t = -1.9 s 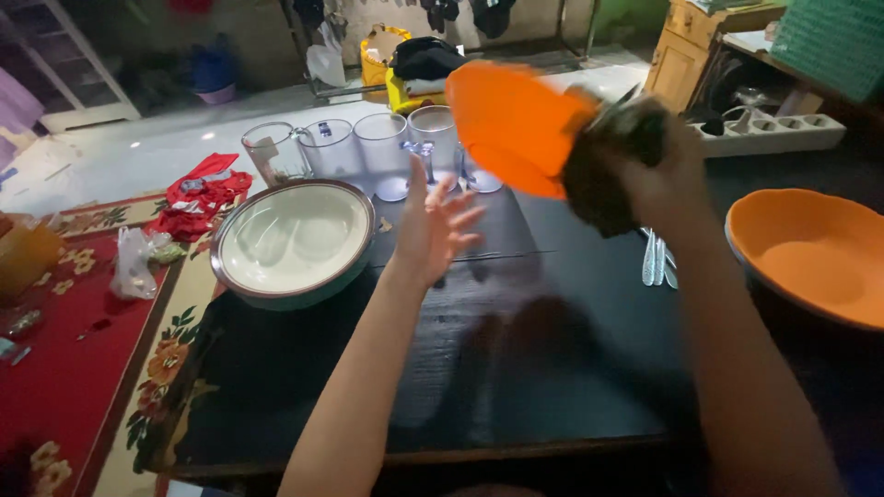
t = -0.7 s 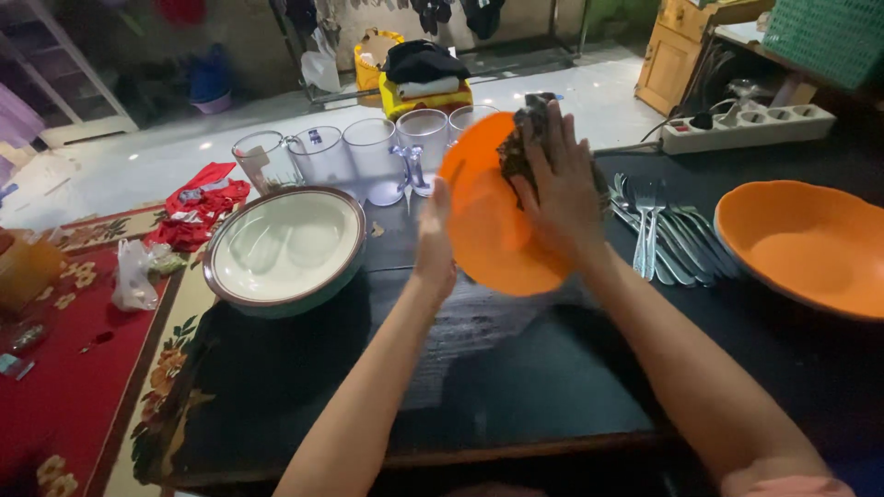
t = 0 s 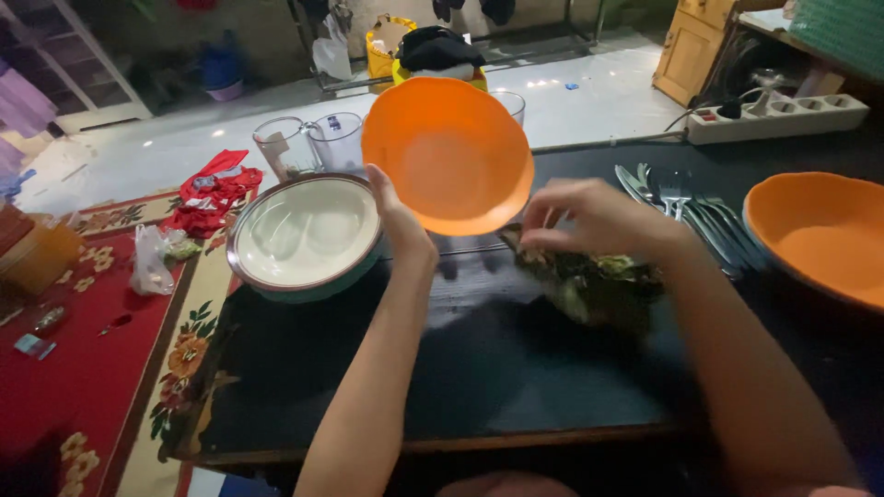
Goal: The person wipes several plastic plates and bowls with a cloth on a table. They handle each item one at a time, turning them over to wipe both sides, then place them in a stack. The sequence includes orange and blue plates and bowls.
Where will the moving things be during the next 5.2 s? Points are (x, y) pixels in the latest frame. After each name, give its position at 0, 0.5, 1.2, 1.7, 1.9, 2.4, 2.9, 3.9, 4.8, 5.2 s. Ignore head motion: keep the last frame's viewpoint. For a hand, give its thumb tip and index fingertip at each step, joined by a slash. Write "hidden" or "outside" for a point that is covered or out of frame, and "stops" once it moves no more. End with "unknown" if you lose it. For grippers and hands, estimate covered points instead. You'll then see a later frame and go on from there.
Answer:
orange plastic bowl: (447, 156) (445, 134) (300, 230) stops
orange plastic bowl: (826, 237) (826, 237) (826, 237) (826, 237) (826, 237) outside (558, 168) (533, 186) (469, 158) (508, 173)
green patterned cloth: (591, 280) (574, 306) (574, 306) (574, 306) (574, 306) (574, 306) (574, 306) (494, 180) (498, 182) (474, 210)
left hand: (378, 148)/(376, 144) (441, 201)/(462, 196) (477, 204)/(493, 195) (472, 207)/(488, 198) (474, 213)/(490, 204) (466, 209)/(481, 200) (448, 167)/(495, 161) (434, 154)/(470, 141) (393, 152)/(422, 144) (427, 150)/(440, 127)
right hand: (526, 246)/(528, 229) (473, 190)/(471, 186) (314, 300)/(325, 278) (666, 217)/(665, 179) (769, 293)/(785, 302) (825, 266)/(836, 290) (540, 246)/(553, 247) (466, 203)/(484, 138) (514, 211)/(501, 171) (464, 240)/(443, 197)

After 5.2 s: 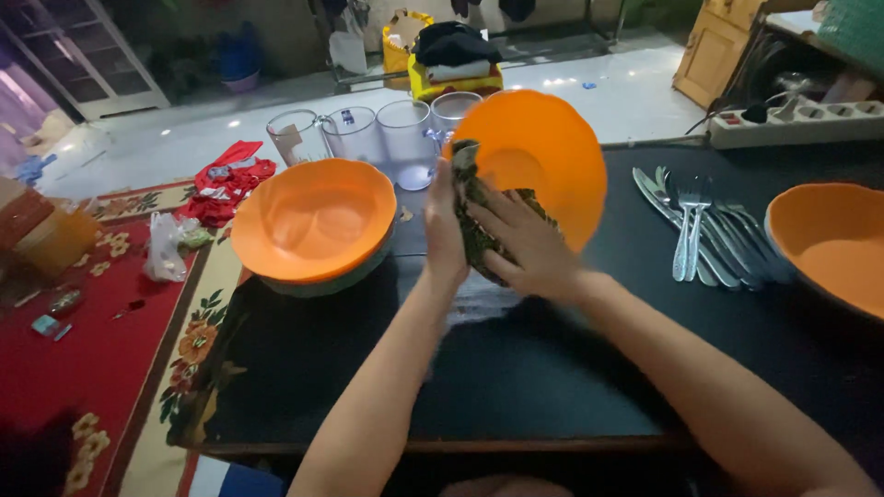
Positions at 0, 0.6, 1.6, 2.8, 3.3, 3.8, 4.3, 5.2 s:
orange plastic bowl: (529, 179) (546, 179) (583, 207) (566, 211) (544, 184) (556, 185) (542, 202) (502, 173)
green patterned cloth: (490, 214) (490, 189) (547, 149) (524, 166) (493, 216) (494, 217) (565, 164) (499, 223)
left hand: (447, 153)/(460, 129) (458, 167)/(470, 155) (499, 173)/(523, 162) (486, 167)/(506, 156) (442, 163)/(474, 153) (454, 158)/(491, 151) (471, 161)/(504, 166) (424, 167)/(456, 161)
right hand: (479, 244)/(459, 200) (479, 230)/(460, 179) (537, 180)/(540, 125) (515, 213)/(510, 154) (487, 236)/(463, 198) (488, 230)/(461, 187) (549, 186)/(544, 129) (510, 255)/(499, 228)

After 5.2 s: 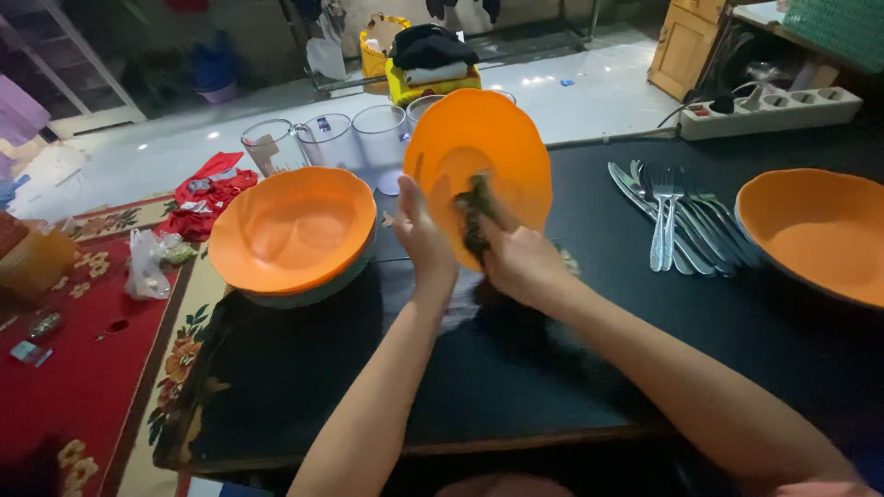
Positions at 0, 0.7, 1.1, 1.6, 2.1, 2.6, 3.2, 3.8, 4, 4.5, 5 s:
orange plastic bowl: (478, 174) (515, 179) (547, 220) (501, 170) (518, 177) (506, 169) (504, 166) (544, 187) (528, 176) (528, 161) (524, 200)
green patterned cloth: (481, 224) (481, 218) (547, 156) (493, 224) (604, 105) (566, 120) (568, 126) (602, 125) (611, 144) (612, 115) (550, 142)
left hand: (401, 172)/(434, 163) (425, 167)/(452, 158) (460, 165)/(493, 158) (387, 129)/(417, 155) (426, 162)/(463, 162) (423, 163)/(455, 155) (427, 160)/(463, 154) (478, 178)/(501, 186) (447, 164)/(475, 171) (458, 169)/(481, 169) (452, 184)/(486, 218)
right hand: (494, 255)/(481, 228) (470, 230)/(436, 189) (525, 174)/(523, 115) (535, 232)/(510, 219) (592, 143)/(617, 105) (563, 138)/(569, 118) (562, 145)/(564, 104) (617, 102)/(600, 101) (613, 132)/(622, 127) (601, 133)/(597, 94) (559, 116)/(568, 79)

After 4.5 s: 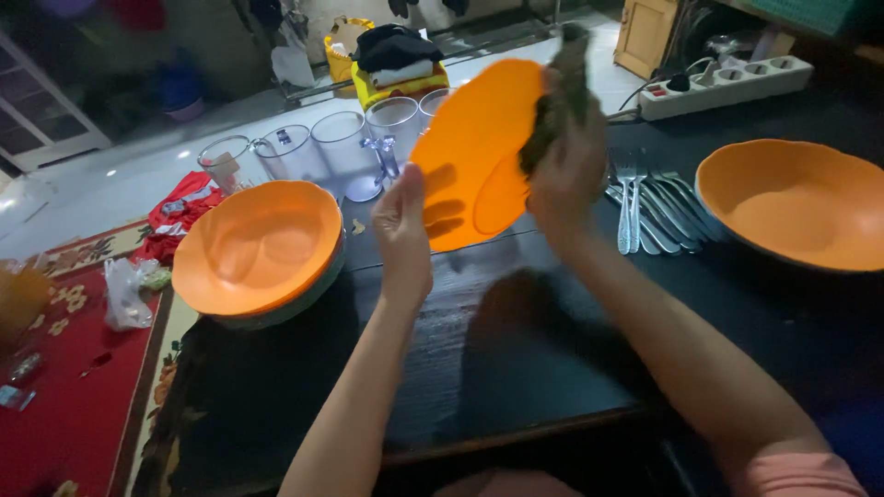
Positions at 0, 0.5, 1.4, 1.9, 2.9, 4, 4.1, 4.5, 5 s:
orange plastic bowl: (481, 156) (483, 196) (488, 195) (499, 180) (447, 156) (477, 215) (496, 197) (511, 203) (538, 179)
green patterned cloth: (558, 104) (499, 136) (523, 148) (626, 143) (582, 191) (519, 186) (542, 169) (577, 176) (602, 148)
left hand: (410, 171)/(436, 168) (403, 188)/(444, 218) (482, 209)/(489, 193) (483, 199)/(491, 187) (414, 162)/(417, 158) (472, 216)/(485, 192) (481, 204)/(487, 192) (500, 228)/(501, 205) (496, 222)/(504, 202)
right hand: (550, 122)/(541, 84) (505, 109)/(508, 71) (541, 113)/(525, 108) (524, 129)/(523, 76) (577, 156)/(578, 150) (480, 160)/(468, 121) (541, 121)/(536, 91) (549, 124)/(564, 132) (631, 71)/(605, 46)

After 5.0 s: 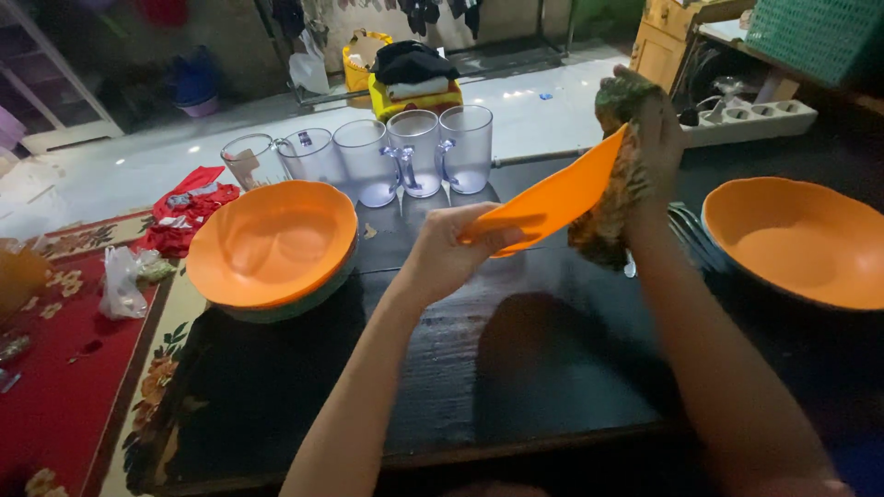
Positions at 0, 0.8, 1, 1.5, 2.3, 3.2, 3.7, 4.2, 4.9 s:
orange plastic bowl: (552, 197) (530, 219) (485, 234) (494, 209) (495, 162) (299, 236) (267, 240) stops
orange plastic bowl: (801, 242) (801, 242) (801, 242) (801, 242) (801, 242) (801, 242) (801, 242) (801, 242) (768, 198)
green patterned cloth: (617, 173) (606, 193) (562, 183) (559, 187) (549, 177) (242, 274) (397, 257) (591, 253) (591, 253)
left hand: (512, 234)/(521, 216) (521, 243)/(524, 233) (501, 235)/(500, 236) (511, 225)/(512, 208) (456, 193)/(471, 171) (426, 198)/(446, 185) (414, 183)/(459, 198) (517, 233)/(506, 210) (529, 224)/(522, 195)
right hand: (650, 102)/(626, 77) (583, 148)/(591, 153) (522, 180)/(506, 148) (541, 160)/(531, 118) (563, 139)/(574, 95) (329, 252)/(344, 255) (467, 184)/(462, 153) (713, 253)/(744, 260) (738, 227)/(736, 219)

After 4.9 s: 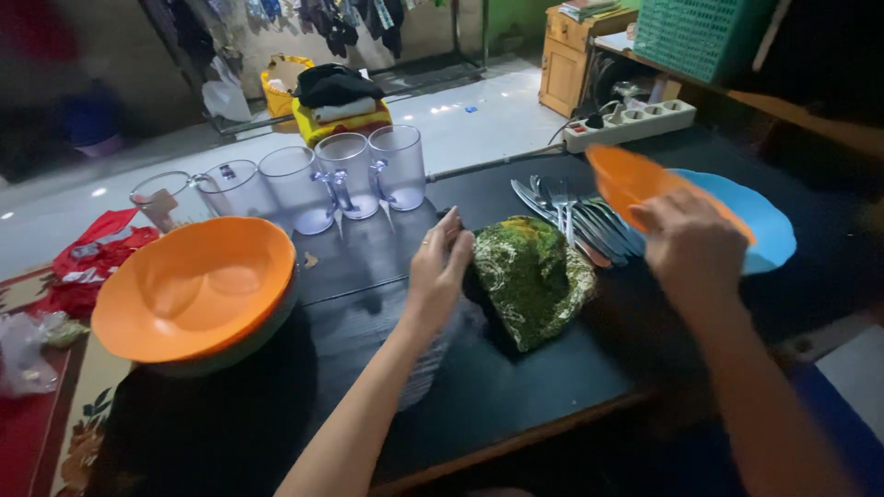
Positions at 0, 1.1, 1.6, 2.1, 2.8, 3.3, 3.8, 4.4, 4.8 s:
orange plastic bowl: (660, 193) (403, 213) (418, 209) (380, 202) (467, 211) (458, 220) (395, 197) (439, 212) (459, 221)
green patterned cloth: (530, 276) (440, 211) (395, 193) (414, 202) (396, 205) (430, 174) (428, 189) (433, 209) (396, 241)
left hand: (466, 237)/(456, 210) (335, 203)/(358, 187) (344, 203)/(370, 185) (320, 194)/(335, 186) (363, 212)/(389, 197) (369, 208)/(400, 187) (313, 198)/(346, 177) (363, 208)/(386, 202) (361, 221)/(381, 208)
right hand: (645, 218)/(643, 211) (469, 165)/(476, 161) (418, 210)/(407, 164) (435, 232)/(416, 187) (393, 251)/(388, 174) (436, 203)/(428, 144) (438, 222)/(426, 177) (446, 213)/(426, 165) (420, 228)/(380, 187)

